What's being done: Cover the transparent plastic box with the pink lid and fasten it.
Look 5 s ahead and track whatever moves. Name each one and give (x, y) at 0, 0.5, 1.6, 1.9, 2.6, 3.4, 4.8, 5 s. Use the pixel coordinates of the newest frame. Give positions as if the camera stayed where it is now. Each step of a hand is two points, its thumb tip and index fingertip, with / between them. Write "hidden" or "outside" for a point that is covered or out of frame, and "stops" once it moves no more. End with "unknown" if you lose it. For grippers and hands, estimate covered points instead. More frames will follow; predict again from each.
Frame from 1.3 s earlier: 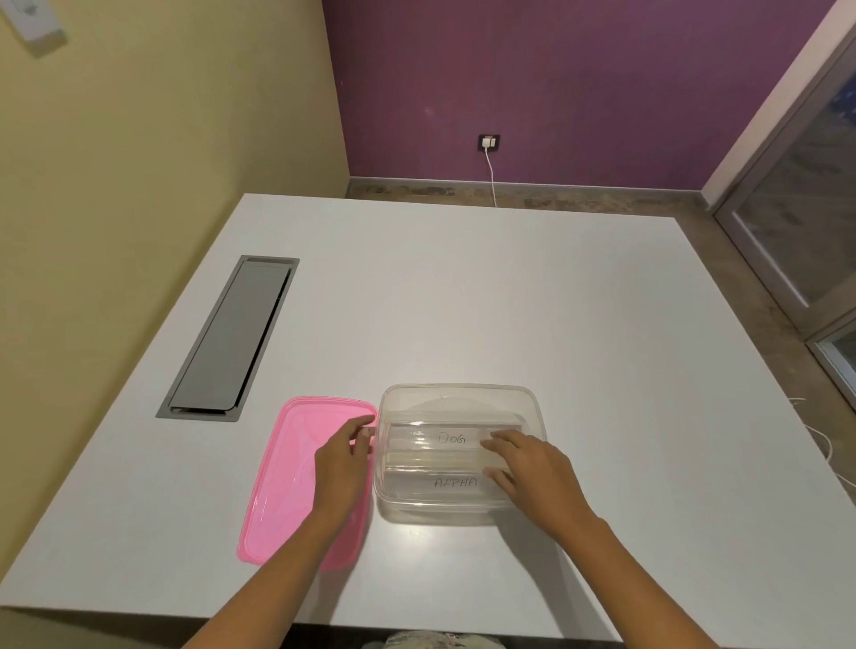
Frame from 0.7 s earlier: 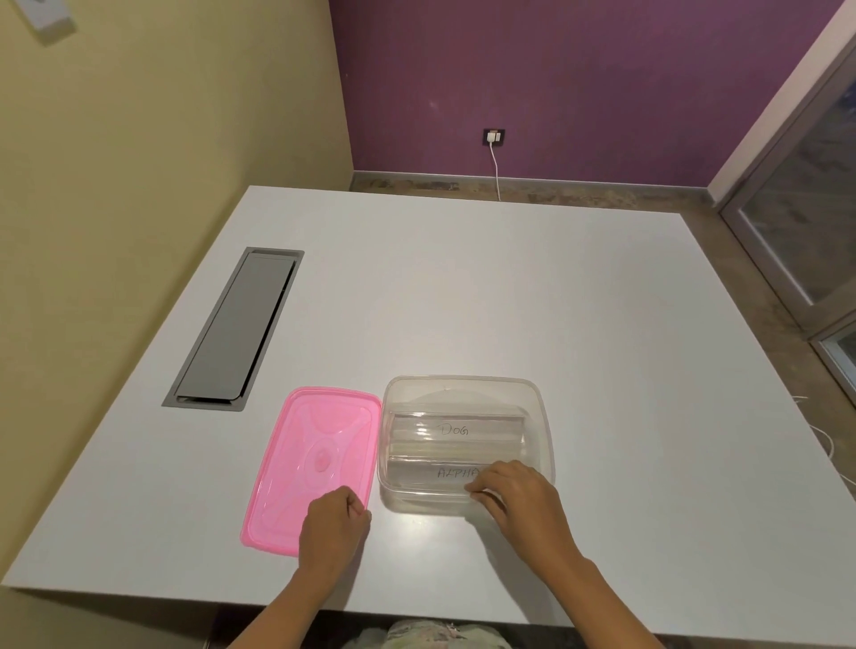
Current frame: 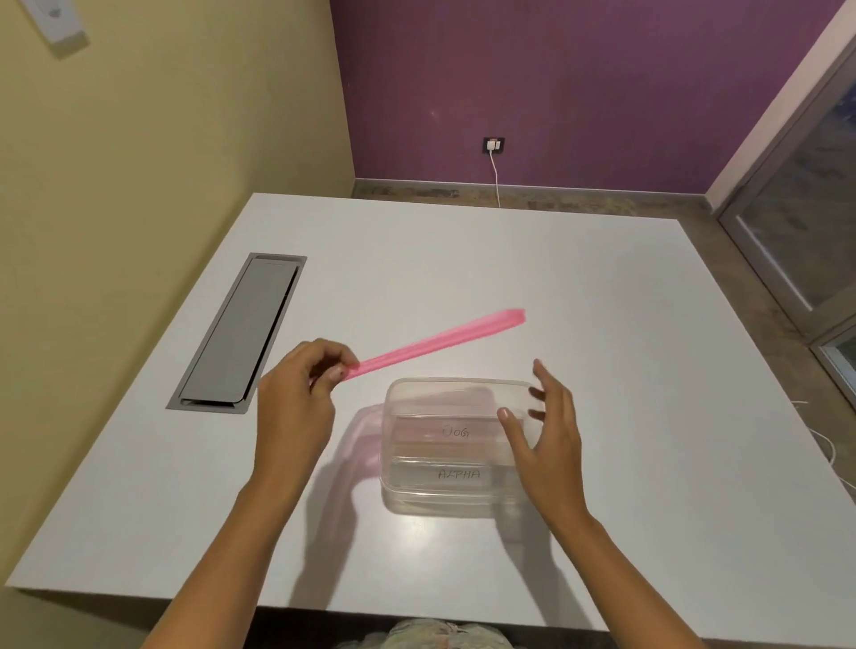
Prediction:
pink plastic lid: (431, 345) (482, 385) (460, 429) (466, 435) stops
left hand: (338, 371)/(360, 367) (383, 368)/(407, 372) (384, 438)/(371, 416) (388, 449)/(374, 428) (392, 399)/(384, 394) (398, 386)/(389, 393) (429, 403)/(416, 366) (426, 406)/(417, 369)
right hand: (505, 409)/(535, 363) (552, 415)/(584, 381) (549, 446)/(548, 439) (556, 444)/(552, 434) (542, 392)/(543, 400) (527, 398)/(519, 395) (530, 390)/(522, 394) (531, 386)/(523, 394)

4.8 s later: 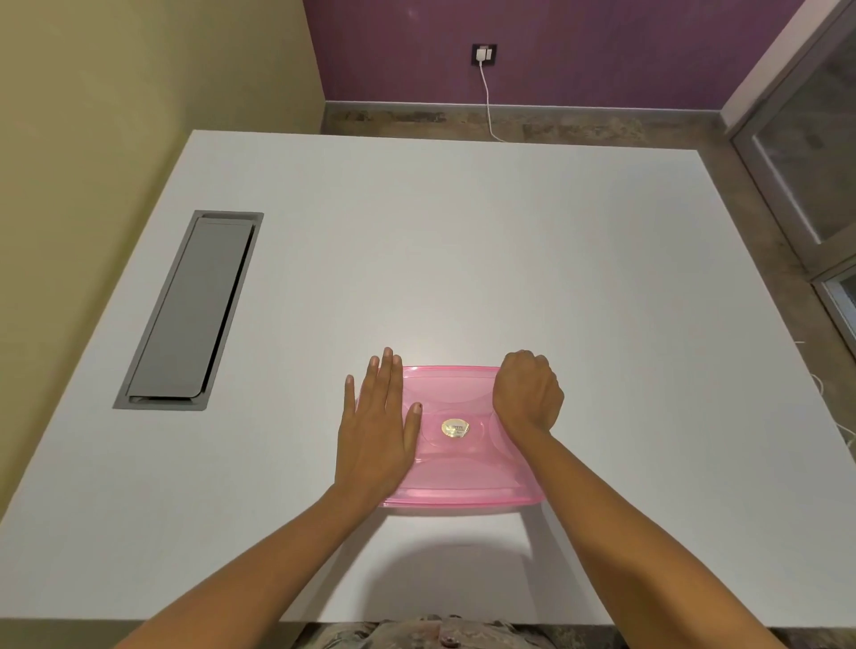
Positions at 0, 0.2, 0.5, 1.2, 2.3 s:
right hand: (524, 375)/(516, 379) (525, 371)/(516, 379) (523, 367)/(516, 376) (494, 406)/(508, 370) (487, 397)/(508, 358)

